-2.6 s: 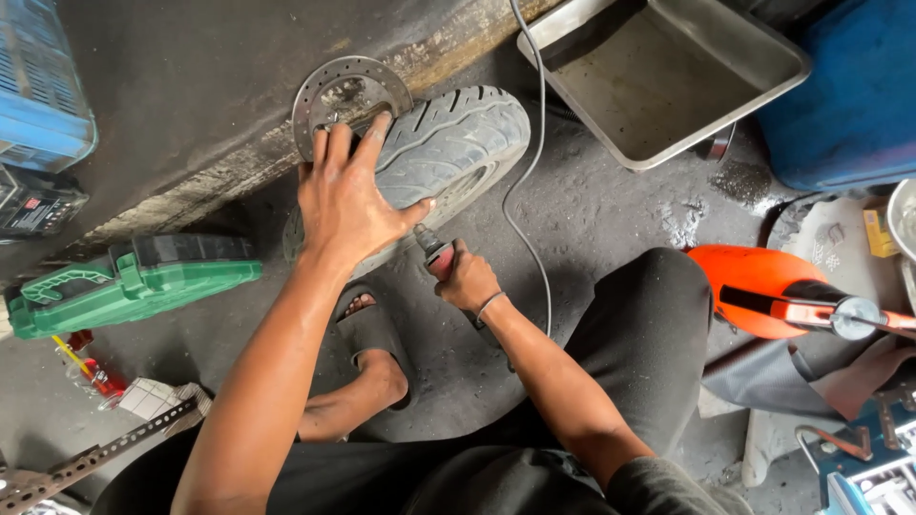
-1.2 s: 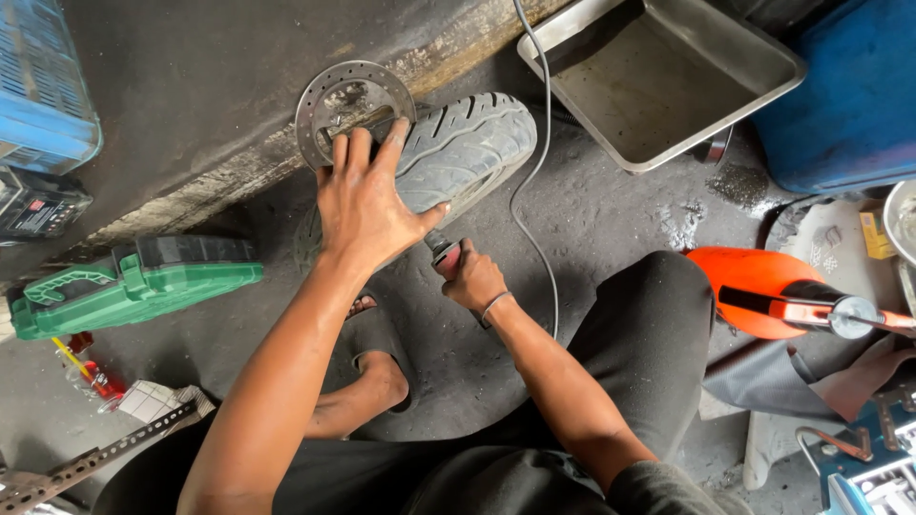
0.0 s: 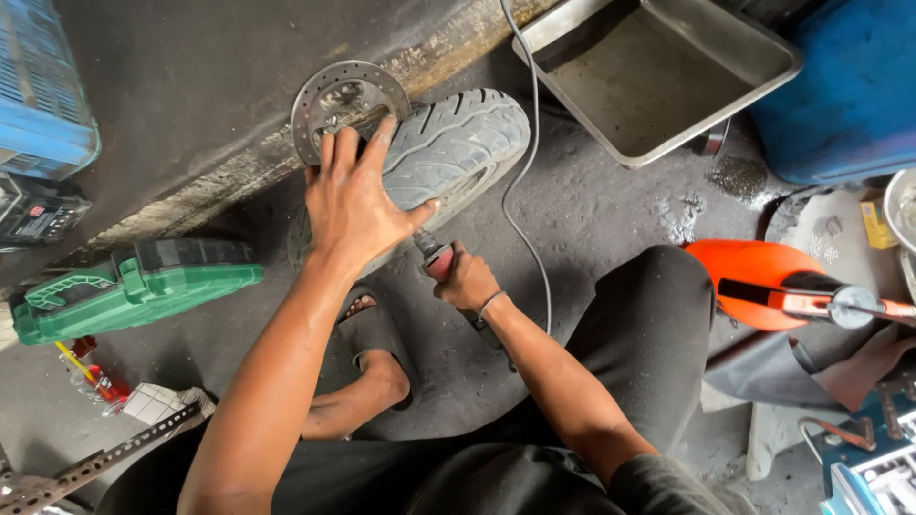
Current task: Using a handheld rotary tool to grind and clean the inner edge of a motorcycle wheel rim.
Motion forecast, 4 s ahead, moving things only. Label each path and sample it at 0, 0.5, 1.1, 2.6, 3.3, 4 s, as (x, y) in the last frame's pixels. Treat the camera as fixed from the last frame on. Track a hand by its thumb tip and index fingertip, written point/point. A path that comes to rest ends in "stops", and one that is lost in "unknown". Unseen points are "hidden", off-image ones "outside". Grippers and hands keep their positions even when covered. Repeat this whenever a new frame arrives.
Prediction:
red and black corded rotary tool: (438, 260) (437, 263) (467, 241) stops
motorcycle wheel with grey tire: (412, 177) (413, 176) (413, 172) (400, 174) (391, 170) (391, 169)
left hand: (426, 210)/(388, 123) (427, 208)/(391, 119) (439, 196)/(401, 113) (434, 185)/(398, 103) (431, 176)/(393, 100) (446, 174)/(399, 89)
right hand: (438, 290)/(450, 256) (435, 291)/(449, 259) (467, 266)/(482, 234) (467, 259)/(478, 236) stops

